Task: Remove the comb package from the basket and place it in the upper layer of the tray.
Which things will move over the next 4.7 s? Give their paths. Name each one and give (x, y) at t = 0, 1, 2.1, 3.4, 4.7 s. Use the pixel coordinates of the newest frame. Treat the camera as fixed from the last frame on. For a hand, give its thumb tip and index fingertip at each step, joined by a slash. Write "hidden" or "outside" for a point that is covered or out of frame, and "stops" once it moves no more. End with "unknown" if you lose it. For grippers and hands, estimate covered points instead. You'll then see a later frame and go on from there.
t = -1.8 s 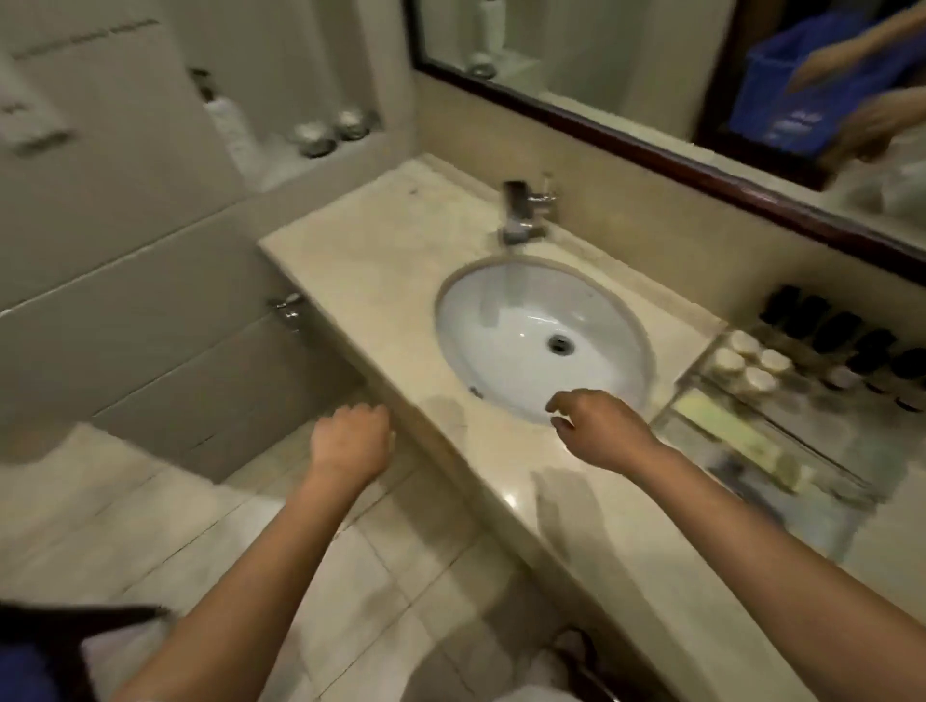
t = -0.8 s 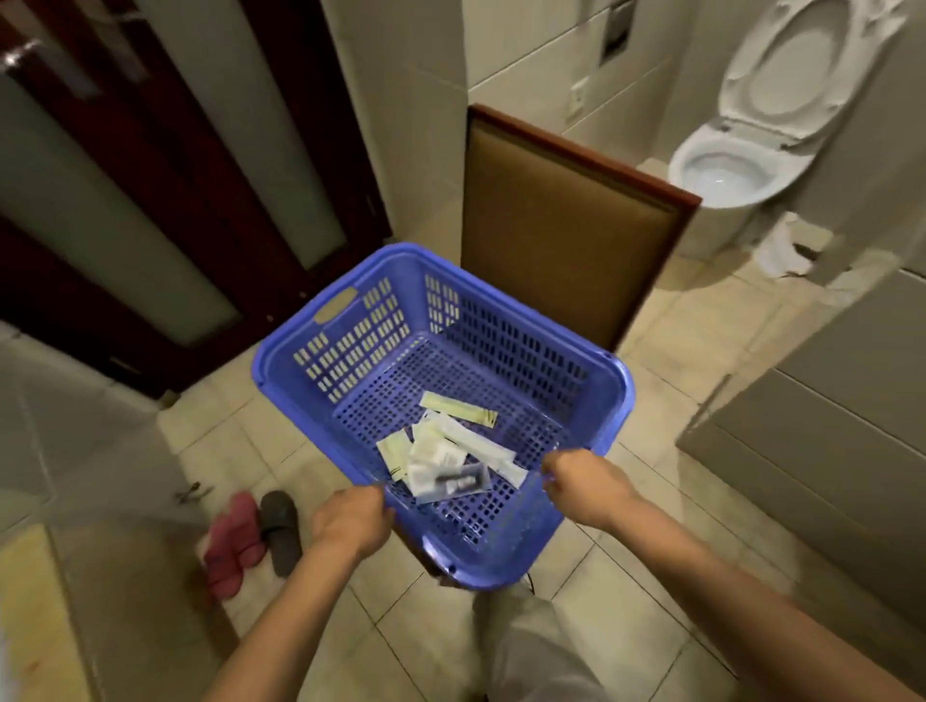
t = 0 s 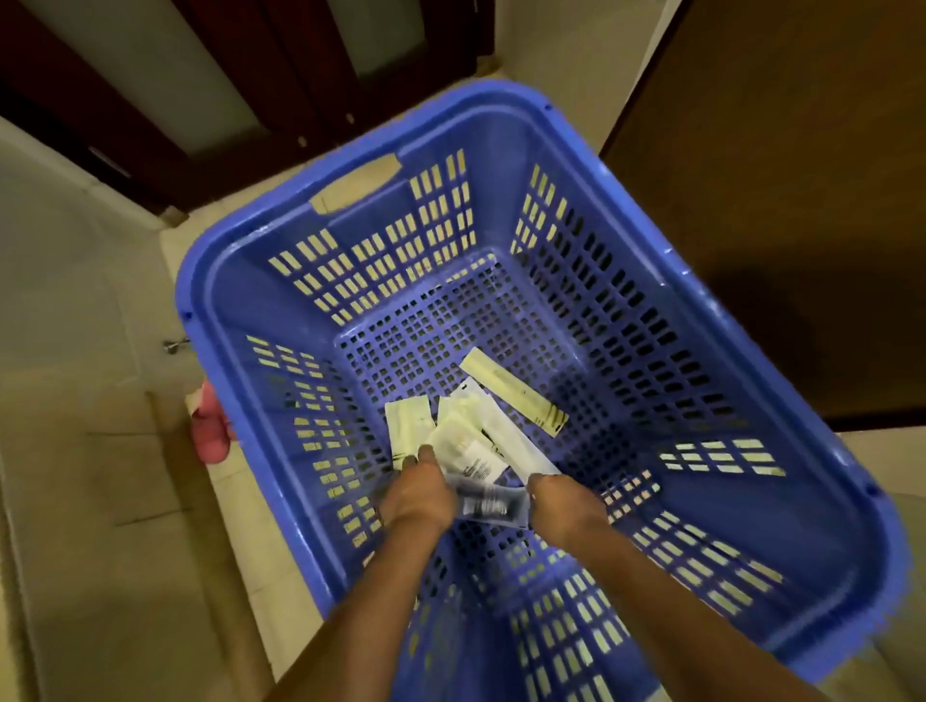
small white sachets with red nail file: (472, 457) (509, 430) (490, 401) outside hidden
left hand: (443, 481)/(426, 447) (437, 468)/(416, 441) (467, 397)/(482, 403) outside unknown
right hand: (544, 505)/(535, 495) (514, 441)/(526, 450) (505, 401)/(499, 400) outside unknown

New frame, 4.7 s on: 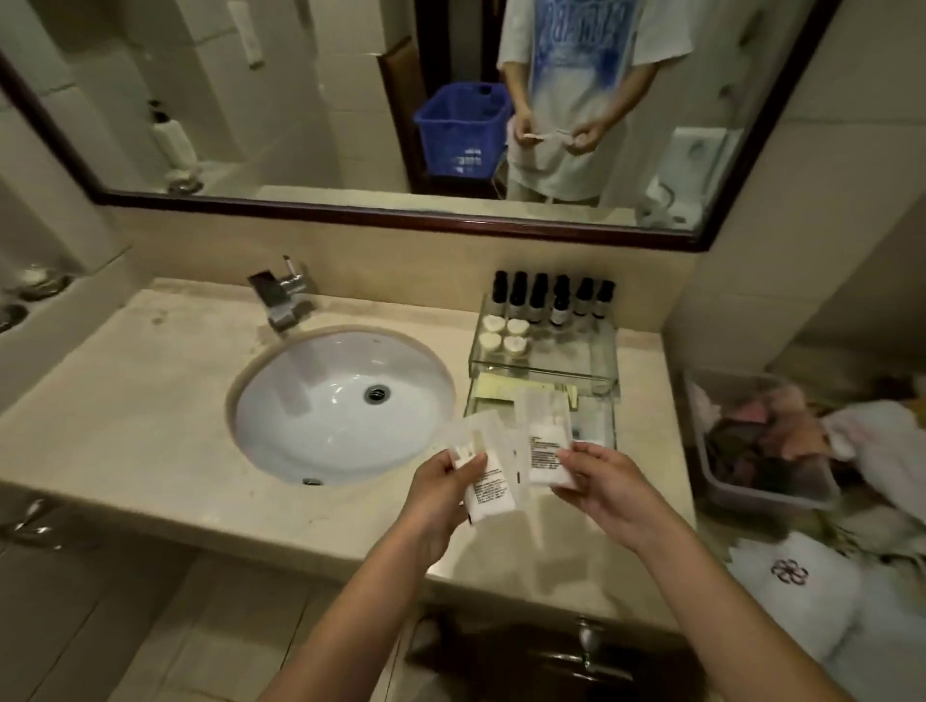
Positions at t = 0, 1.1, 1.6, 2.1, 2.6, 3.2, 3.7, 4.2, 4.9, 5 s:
small white sachets with red nail file: (515, 457) (540, 393) (507, 433) (494, 394) (488, 387) (515, 412) (523, 418) stops
translucent comb package: (586, 428) (586, 428) (586, 428) (545, 427) (557, 419) (590, 417) (565, 414) (557, 422) (570, 429) (572, 430)
left hand: (484, 460)/(489, 460) (525, 367)/(525, 368) (488, 411)/(485, 409) (474, 378)/(473, 379) (468, 376)/(472, 374) (488, 393)/(497, 384) (533, 403)/(519, 386) (507, 397)/(510, 384) (506, 390)/(511, 384) (507, 385)/(513, 378)
right hand: (553, 455)/(552, 448) (574, 383)/(547, 396) (534, 431)/(535, 432) (550, 423)/(559, 402) (573, 408)/(569, 402) (593, 404)/(587, 395) (570, 407)/(577, 402) (560, 420)/(568, 408) (570, 417)/(575, 413) (572, 420)/(578, 412)

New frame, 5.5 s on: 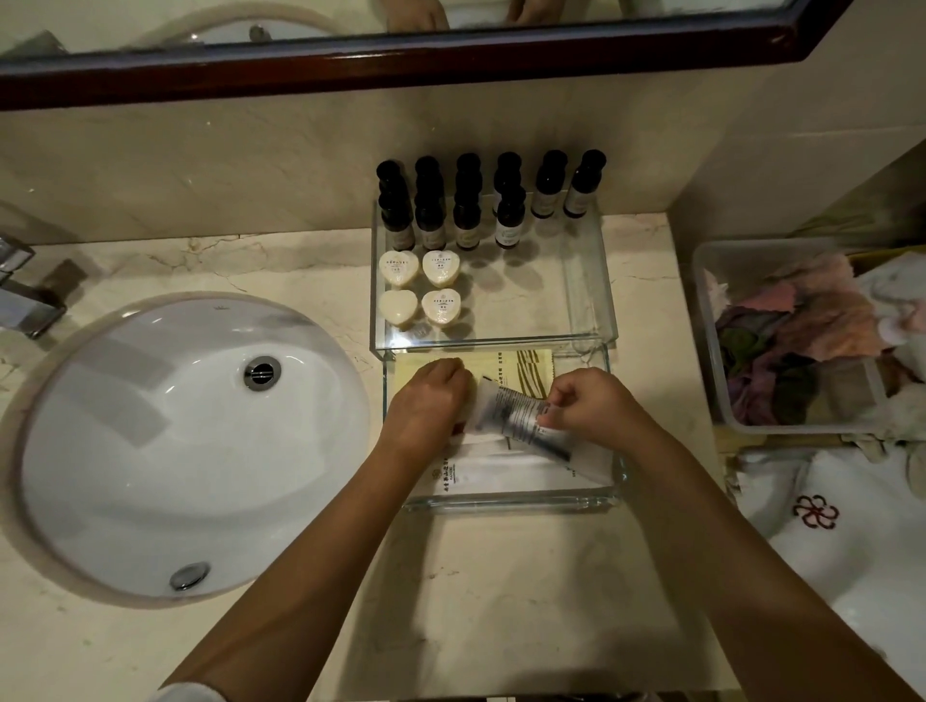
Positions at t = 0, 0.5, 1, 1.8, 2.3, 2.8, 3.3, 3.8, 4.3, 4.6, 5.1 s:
translucent comb package: (534, 427) (527, 419) (547, 427) (562, 479) (549, 362) (554, 295) (550, 283) (546, 284) (546, 286) (546, 286) hidden
left hand: (457, 422)/(456, 386) (453, 448)/(452, 382) (469, 434)/(459, 381) (545, 404)/(526, 374) (527, 383)/(529, 365) (485, 273)/(474, 263) (463, 288)/(476, 256) (532, 316)/(541, 258) (487, 381)/(484, 309) (360, 506)/(363, 477) outside
right hand: (541, 419)/(554, 418) (539, 415)/(548, 412) (553, 418)/(565, 417) (558, 405)/(538, 410) (606, 318)/(615, 308) (605, 302)/(623, 291) (595, 273)/(614, 261) (571, 310)/(573, 266) (629, 307)/(623, 277) (562, 407)/(550, 404) outside

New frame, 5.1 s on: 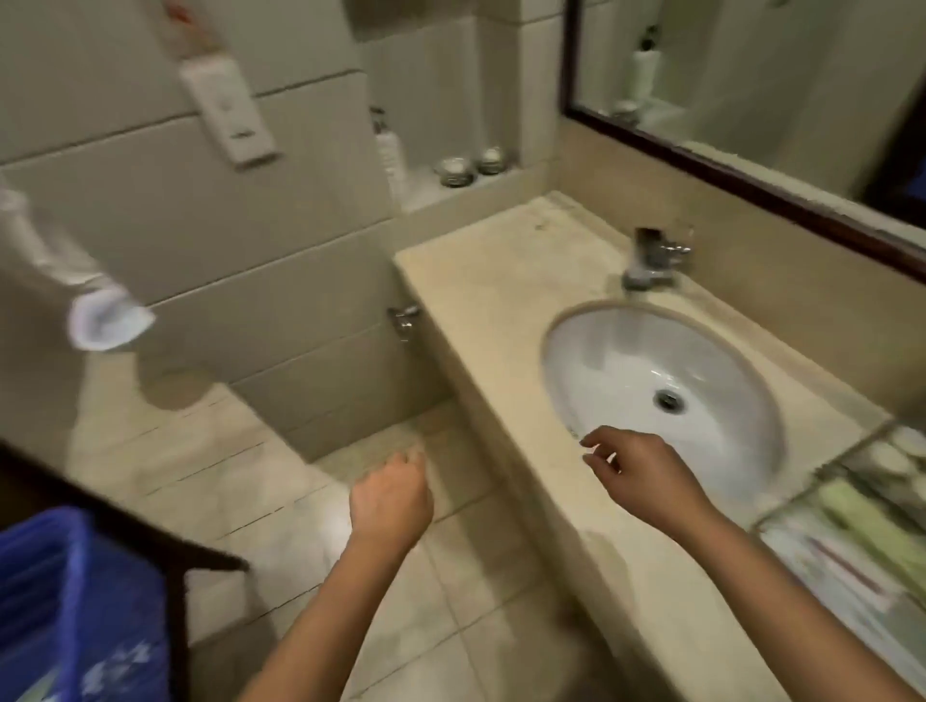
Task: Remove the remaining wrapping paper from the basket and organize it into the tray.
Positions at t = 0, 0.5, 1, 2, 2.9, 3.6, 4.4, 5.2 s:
translucent comb package: hidden outside outside outside outside outside (9, 495) outside
left hand: (416, 471)/(415, 461) outside outside outside outside outside (41, 538)/(87, 579) outside
right hand: (587, 450)/(579, 442) outside outside outside outside outside outside/(11, 478) outside

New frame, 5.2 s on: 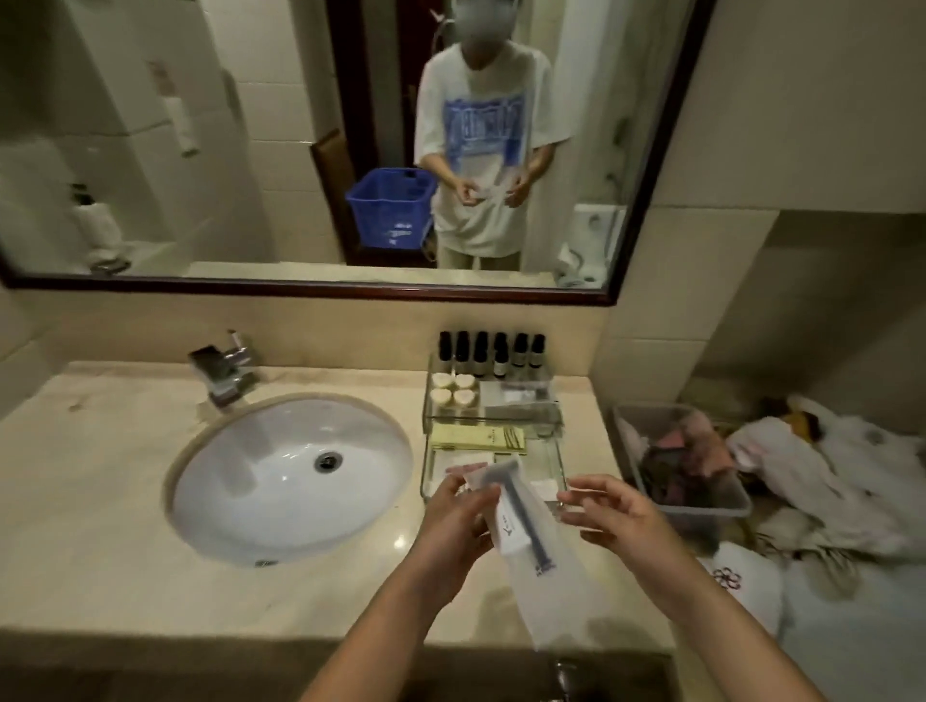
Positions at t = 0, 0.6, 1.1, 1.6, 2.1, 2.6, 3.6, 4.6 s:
translucent comb package: (531, 547) (485, 443) (528, 410) (524, 382) (526, 384) (530, 390) (523, 382) (515, 385)
left hand: (499, 491)/(500, 472) (512, 406)/(514, 406) (499, 413)/(499, 407) (493, 364)/(493, 358) (499, 385)/(503, 365) (513, 393)/(519, 372) (442, 417)/(442, 398) (489, 434)/(495, 396)
right hand: (577, 499)/(561, 482) (517, 402)/(519, 400) (567, 394)/(565, 392) (550, 386)/(552, 387) (549, 383)/(557, 368) (546, 393)/(536, 371) (547, 403)/(555, 360) (543, 382)/(565, 358)

